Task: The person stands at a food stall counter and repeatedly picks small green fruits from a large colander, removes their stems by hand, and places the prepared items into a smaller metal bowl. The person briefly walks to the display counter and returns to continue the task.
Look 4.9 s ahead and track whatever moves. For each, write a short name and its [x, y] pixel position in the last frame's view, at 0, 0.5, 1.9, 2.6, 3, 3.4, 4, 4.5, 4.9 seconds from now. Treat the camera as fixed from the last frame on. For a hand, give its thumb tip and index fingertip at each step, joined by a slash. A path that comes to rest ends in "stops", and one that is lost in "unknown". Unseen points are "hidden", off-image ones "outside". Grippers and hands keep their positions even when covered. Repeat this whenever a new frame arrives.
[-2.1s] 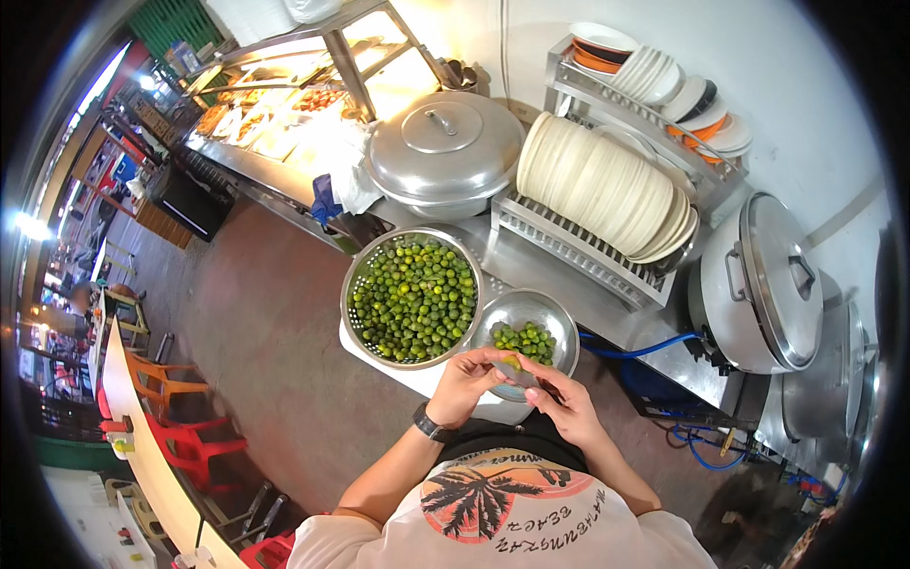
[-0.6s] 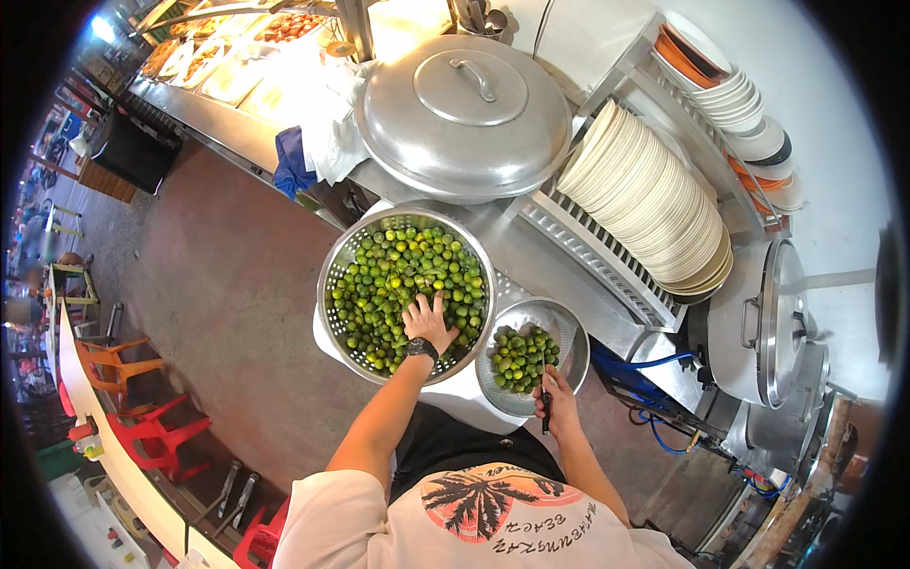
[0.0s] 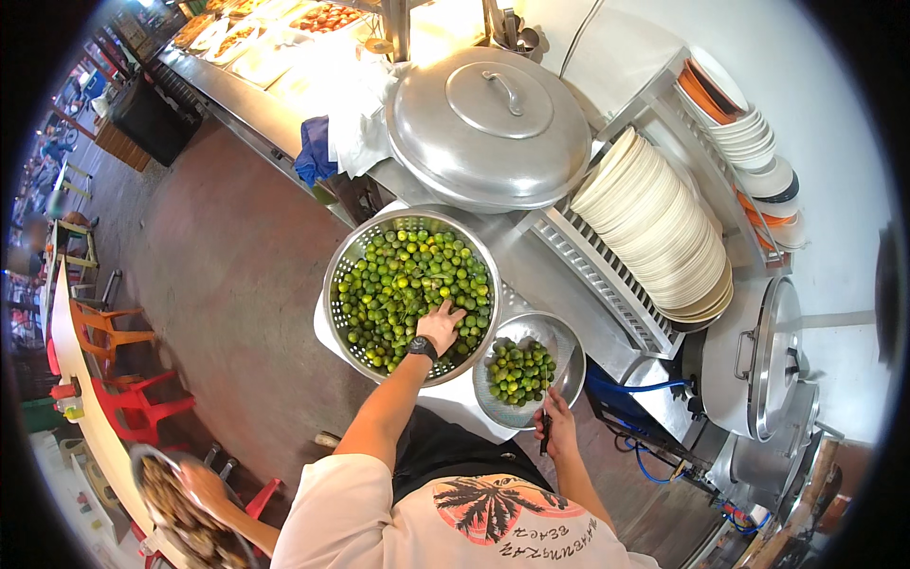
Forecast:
small black-handled knife: [546, 420] [557, 411] [541, 399] [549, 410] [590, 430] [582, 434] [547, 420] [546, 415] [562, 435]
handful of small green citrus fruits: [439, 310] [429, 318] [423, 320] [509, 393] [556, 424] [544, 431] [515, 417] [513, 421] [520, 419]
left hand: [455, 333]/[464, 311] [439, 311]/[438, 294] [399, 299]/[421, 294] [522, 374]/[531, 359] [575, 415]/[579, 397] [566, 416]/[565, 394] [530, 397]/[533, 387] [527, 401]/[534, 389] [533, 404]/[537, 388]
right hand: [549, 399]/[550, 389] [559, 399]/[562, 388] [539, 393]/[542, 370] [554, 424]/[565, 383] [588, 442]/[606, 406] [577, 450]/[588, 412] [561, 399]/[547, 379] [558, 394]/[545, 376] [575, 422]/[563, 390]

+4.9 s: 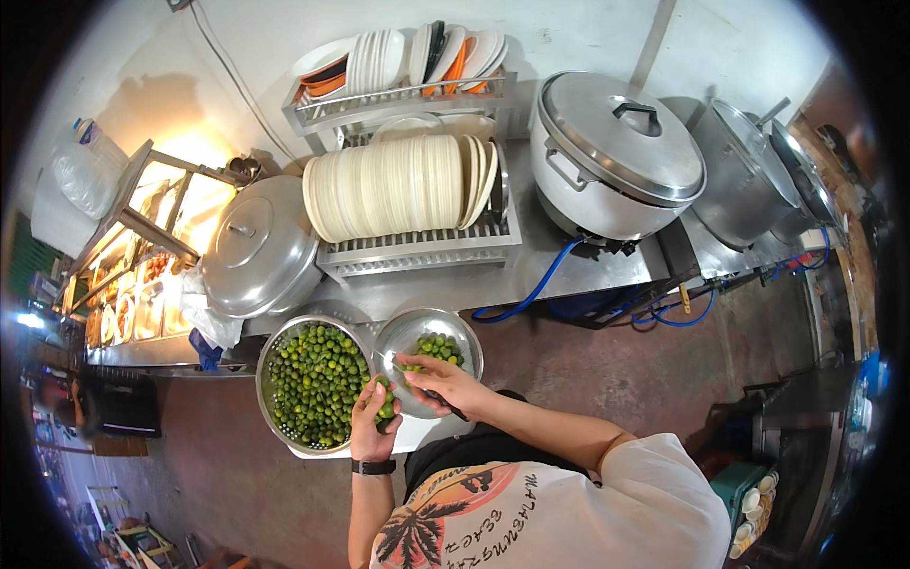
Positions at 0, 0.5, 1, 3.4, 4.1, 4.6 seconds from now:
small black-handled knife: [425, 391] [402, 386] [401, 393] [352, 400] [352, 391] [433, 404]
handful of small green citrus fruits: [384, 404] [385, 407] [385, 408] [340, 396] [318, 387] [328, 392]
left hand: [375, 388]/[381, 374] [389, 388]/[389, 371] [393, 393]/[391, 376] [357, 394]/[364, 374] [339, 386]/[349, 374] [315, 358]/[344, 366]
right hand: [410, 375]/[400, 360] [410, 393]/[395, 369] [409, 399]/[395, 375] [355, 413]/[359, 381] [354, 401]/[356, 377] [432, 375]/[431, 375]

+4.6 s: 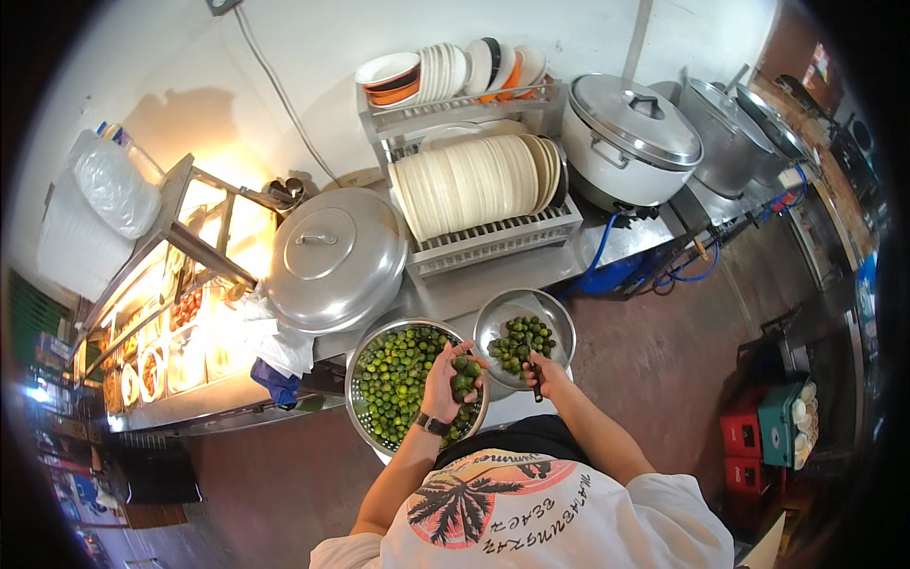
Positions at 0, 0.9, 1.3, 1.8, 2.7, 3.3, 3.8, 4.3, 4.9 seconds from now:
small black-handled knife: [536, 377] [474, 385] [479, 387] [487, 373] [473, 402] [488, 398] [526, 371] [466, 383] [457, 392]
handful of small green citrus fruits: [465, 376] [442, 383] [442, 385] [452, 381] [441, 400] [442, 402] [448, 399] [436, 410] hidden
left hand: [448, 343]/[474, 347] [471, 385]/[466, 364] [469, 392]/[464, 370] [478, 380]/[468, 362] [470, 401]/[465, 378] [470, 404]/[466, 384] [452, 384]/[463, 367] [428, 382]/[441, 364] [451, 388]/[449, 365]
right hand: [530, 350]/[527, 351] [486, 390]/[472, 364] [491, 394]/[472, 370] [493, 375]/[479, 358] [485, 408]/[469, 375] [496, 410]/[476, 380] [514, 344]/[509, 345] [477, 392]/[463, 348] [469, 403]/[455, 368]

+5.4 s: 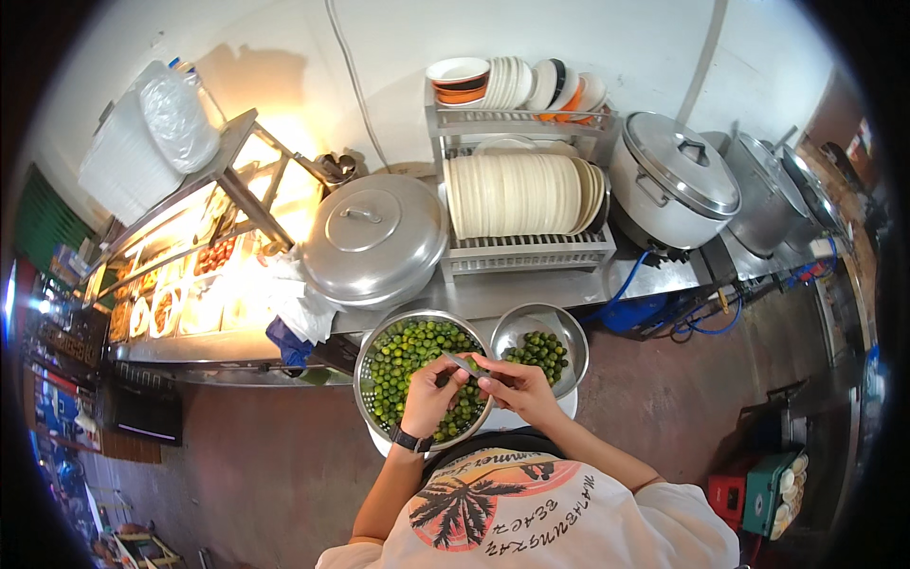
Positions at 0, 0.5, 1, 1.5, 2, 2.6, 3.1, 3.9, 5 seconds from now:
small black-handled knife: [481, 373] [532, 382] [470, 377] [467, 385] [488, 381] [497, 380] [461, 377] [493, 393] [534, 399]
left hand: [466, 372]/[469, 359] [452, 381]/[462, 374] [458, 375]/[467, 356] [458, 384]/[459, 367] [472, 376]/[471, 368] [448, 372]/[459, 356] [453, 379]/[452, 355] [464, 377]/[464, 366] [441, 419]/[425, 390]
right hand: [485, 383]/[477, 357] [529, 353]/[527, 360] [475, 388]/[475, 352] [476, 395]/[469, 365] [488, 375]/[481, 362] [491, 362]/[486, 341] [467, 390]/[462, 357] [482, 370]/[477, 359] [533, 387]/[534, 386]

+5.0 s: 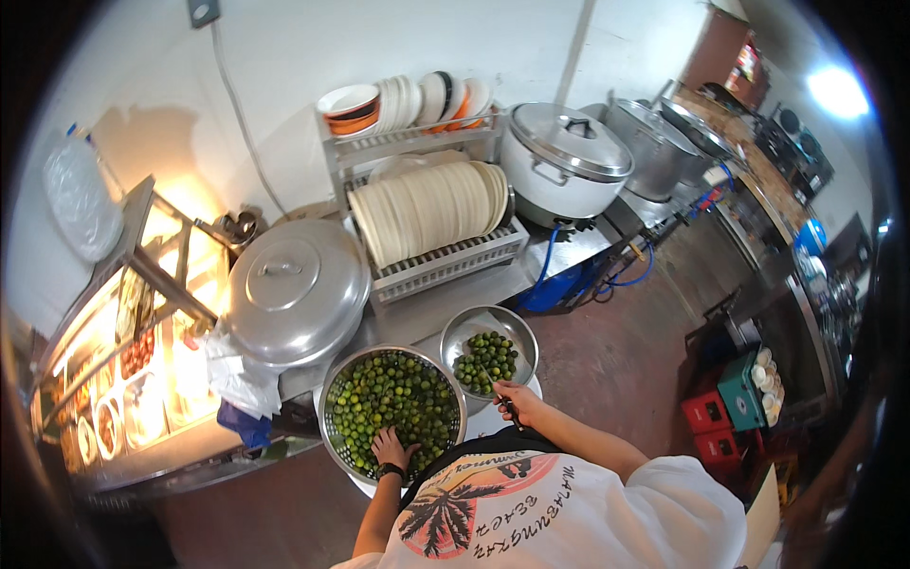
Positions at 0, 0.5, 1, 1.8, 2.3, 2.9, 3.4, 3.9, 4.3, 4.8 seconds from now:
small black-handled knife: [500, 395] [488, 402] [486, 401] stops
left hand: [418, 448]/[391, 427] [411, 442]/[388, 426] [427, 444]/[416, 431] [422, 444]/[422, 438] [423, 438]/[422, 429] [428, 434]/[427, 425] [429, 435]/[427, 426] [433, 433]/[431, 423] [432, 436]/[430, 426] [427, 453]/[427, 444]
right hand: [496, 385]/[495, 384] [482, 389]/[484, 384] [480, 389]/[482, 384] [478, 391]/[480, 386] [475, 392]/[473, 390] [472, 393]/[472, 386] [473, 393]/[471, 387] [472, 393]/[470, 388] stops

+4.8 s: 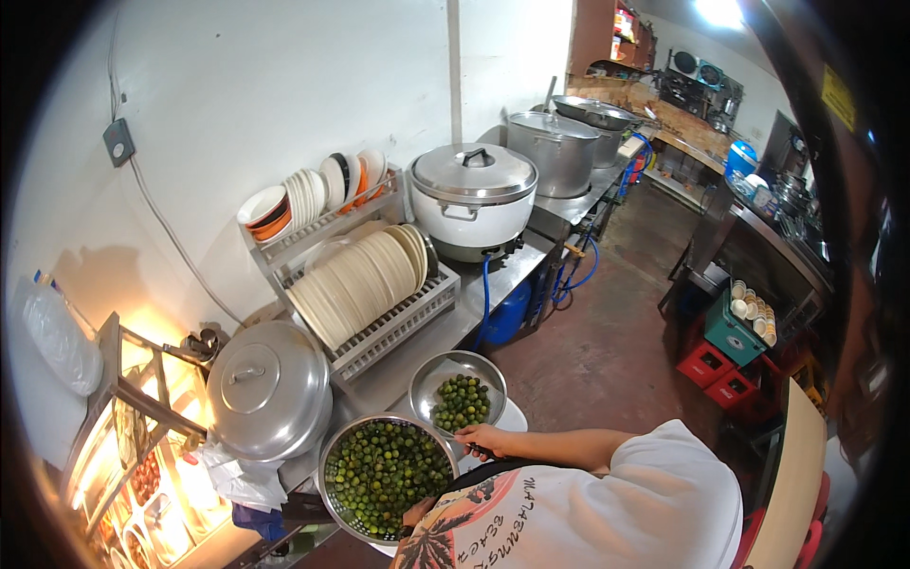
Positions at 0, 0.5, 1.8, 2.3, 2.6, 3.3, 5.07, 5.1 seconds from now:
small black-handled knife: [465, 442] [468, 443] [400, 432] [390, 439] [386, 437] [397, 435] [381, 451] [380, 449]
left hand: [439, 505]/[436, 496] [440, 506]/[442, 503] [366, 456]/[371, 440] [374, 445]/[376, 429] [380, 444]/[378, 430] [384, 444]/[386, 435] [376, 456]/[384, 450] [375, 455]/[383, 450]
right hand: [456, 438]/[455, 438] [459, 439]/[456, 437] [414, 439]/[394, 416] [399, 445]/[379, 423] [399, 443]/[376, 422] [406, 440]/[385, 428] [395, 455]/[375, 434] [395, 454]/[374, 433]

